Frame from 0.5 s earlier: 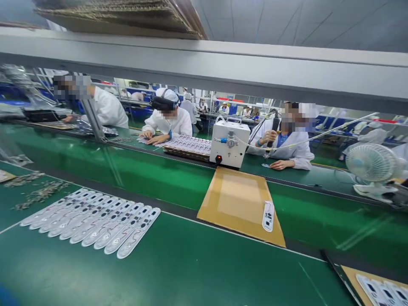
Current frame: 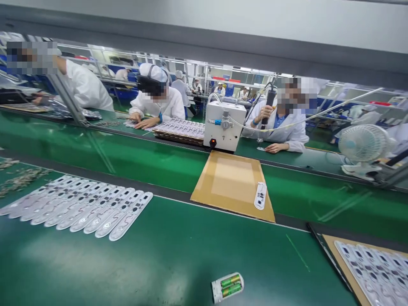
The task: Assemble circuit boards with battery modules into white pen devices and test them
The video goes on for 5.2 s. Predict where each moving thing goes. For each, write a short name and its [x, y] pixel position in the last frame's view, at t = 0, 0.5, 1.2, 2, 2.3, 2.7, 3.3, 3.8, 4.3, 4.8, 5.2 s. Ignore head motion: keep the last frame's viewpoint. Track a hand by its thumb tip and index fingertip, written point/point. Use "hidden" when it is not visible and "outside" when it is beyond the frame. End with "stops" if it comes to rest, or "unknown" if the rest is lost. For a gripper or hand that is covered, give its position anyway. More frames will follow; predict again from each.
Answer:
white oval panel with circuit board: [260, 196] [256, 199] [221, 244] [220, 244] [220, 244] [220, 244] [221, 244] [221, 243] [222, 244] [221, 243] [219, 241]
white battery module with green cells: [228, 286] [228, 286] [266, 282] [279, 254] stops

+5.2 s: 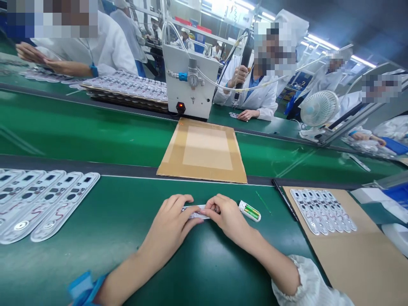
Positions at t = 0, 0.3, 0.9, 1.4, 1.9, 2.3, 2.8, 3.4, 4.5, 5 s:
white oval panel with circuit board: [193, 212] [191, 212] [191, 211] [192, 210] [191, 211] [190, 211] [190, 210] [190, 212] [184, 214] [182, 216]
white battery module with green cells: [250, 212] [250, 212] [250, 212] [250, 212] [250, 212] [250, 212] [250, 212] [250, 212] [250, 212] [240, 211]
thin green stick: [263, 202] [263, 202] [263, 202] [263, 202] [260, 191] [260, 187] hidden hidden [244, 188] [258, 207]
left hand: [200, 214]/[201, 209] [210, 208]/[207, 210] [204, 206]/[204, 211] [204, 206]/[202, 212] [203, 207]/[203, 212] [203, 207]/[203, 212] [204, 207]/[204, 211] [199, 217]/[205, 208] [191, 218]/[192, 200] [187, 219]/[188, 206]
right hand: [203, 210]/[205, 214] [206, 205]/[204, 209] [209, 208]/[208, 209] [259, 192]/[264, 193] [261, 191]/[263, 195] [264, 188]/[261, 193] [215, 210]/[214, 212] [213, 208]/[216, 215] [245, 190]/[242, 192] [236, 215]/[235, 204]

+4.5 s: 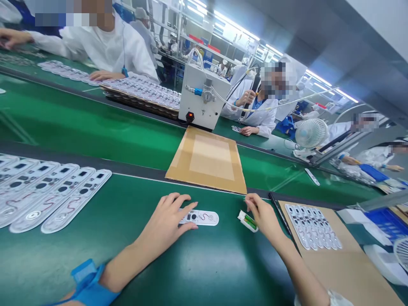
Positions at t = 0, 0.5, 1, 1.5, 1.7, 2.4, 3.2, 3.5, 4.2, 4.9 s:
white oval panel with circuit board: [193, 218] [192, 219] [191, 222] [189, 213] [188, 216] [189, 218] [115, 210] [95, 201] [89, 205] [89, 205]
white battery module with green cells: [248, 221] [241, 220] [204, 220] hidden hidden hidden [182, 253] [185, 246] [191, 235] [209, 231]
thin green stick: [246, 197] [261, 215] stops
left hand: [194, 223]/[197, 205] [193, 223]/[193, 211] [195, 226]/[192, 216] [191, 215]/[188, 204] [191, 215]/[187, 210] [190, 217]/[190, 204] [118, 211]/[129, 194] [91, 203]/[98, 185] unknown
right hand: [246, 200]/[242, 201] [236, 224]/[236, 213] [204, 223]/[197, 211] [191, 225]/[184, 223] [188, 227]/[179, 228] [189, 231]/[179, 228] [187, 241]/[173, 245] unknown

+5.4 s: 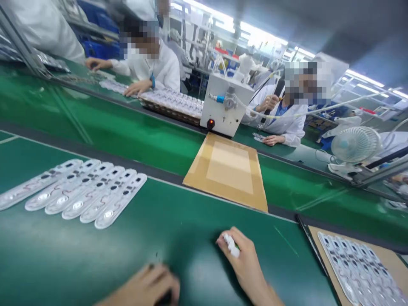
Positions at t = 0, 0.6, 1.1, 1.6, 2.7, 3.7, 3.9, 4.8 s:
white battery module with green cells: [231, 246] [245, 229] [228, 238] [231, 239] [238, 226] [234, 228] [234, 226] [230, 218]
right hand: [218, 239]/[219, 247] [236, 222]/[229, 230] [215, 236]/[216, 235] [219, 236]/[219, 238] [226, 229]/[226, 230] [223, 229]/[224, 230] [223, 229]/[225, 230] [222, 234]/[227, 231]

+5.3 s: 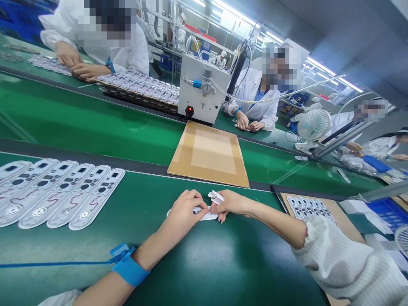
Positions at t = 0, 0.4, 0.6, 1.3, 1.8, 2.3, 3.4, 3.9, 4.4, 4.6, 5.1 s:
white battery module with green cells: [216, 197] [215, 198] [215, 196] [213, 196] [212, 196] [212, 196] [231, 203] [236, 205] [241, 204] [235, 183] [216, 185]
white oval panel with circuit board: [194, 213] [194, 213] [193, 213] [197, 212] [192, 213] [192, 214] [190, 216] [190, 216] [190, 216] [190, 216] [170, 211]
white oval panel with circuit board: hidden hidden hidden hidden hidden hidden hidden [224, 158] [224, 158] [224, 158] [207, 177]
left hand: [206, 209]/[206, 214] [205, 208]/[206, 214] [206, 208]/[207, 213] [204, 216]/[207, 212] [201, 224]/[211, 216] [198, 226]/[212, 216] unknown
right hand: [209, 214]/[213, 210] [210, 213]/[214, 210] [211, 214]/[214, 210] [210, 213]/[212, 212] [210, 213]/[212, 211] [211, 213]/[212, 212] [222, 204]/[225, 193] [232, 204]/[231, 198] [235, 202]/[234, 194] [230, 180]/[228, 179] [212, 186]/[210, 178]

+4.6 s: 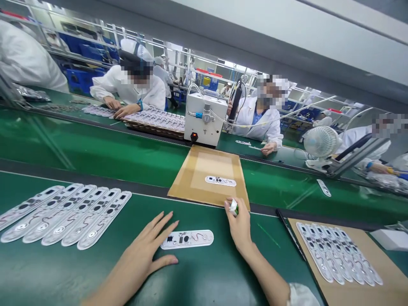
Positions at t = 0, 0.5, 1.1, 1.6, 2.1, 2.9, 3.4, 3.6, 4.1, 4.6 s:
white battery module with green cells: [233, 207] [215, 208] [193, 234] [186, 241] [182, 255] hidden hidden hidden [209, 224] [210, 227]
white oval panel with circuit board: [187, 240] [165, 235] [161, 244] [163, 247] [166, 246] [170, 250] [169, 250] [166, 260] [132, 224] [96, 216]
white oval panel with circuit board: [221, 181] [205, 200] [200, 219] stops
left hand: [176, 251]/[179, 220] [162, 231]/[160, 228] [160, 242]/[157, 237] [161, 248]/[161, 241] [162, 240]/[160, 235] [178, 247]/[177, 220] [177, 247]/[177, 221] [171, 262]/[184, 237] [137, 226]/[143, 211] [99, 218]/[109, 203]
right hand: [227, 203]/[226, 202] [210, 209]/[209, 200] [189, 240]/[187, 227] [183, 247]/[180, 234] [175, 261]/[174, 237] [163, 268]/[156, 273] [164, 267]/[156, 268] [167, 271]/[149, 278] [200, 227]/[208, 215] [197, 235]/[210, 220]

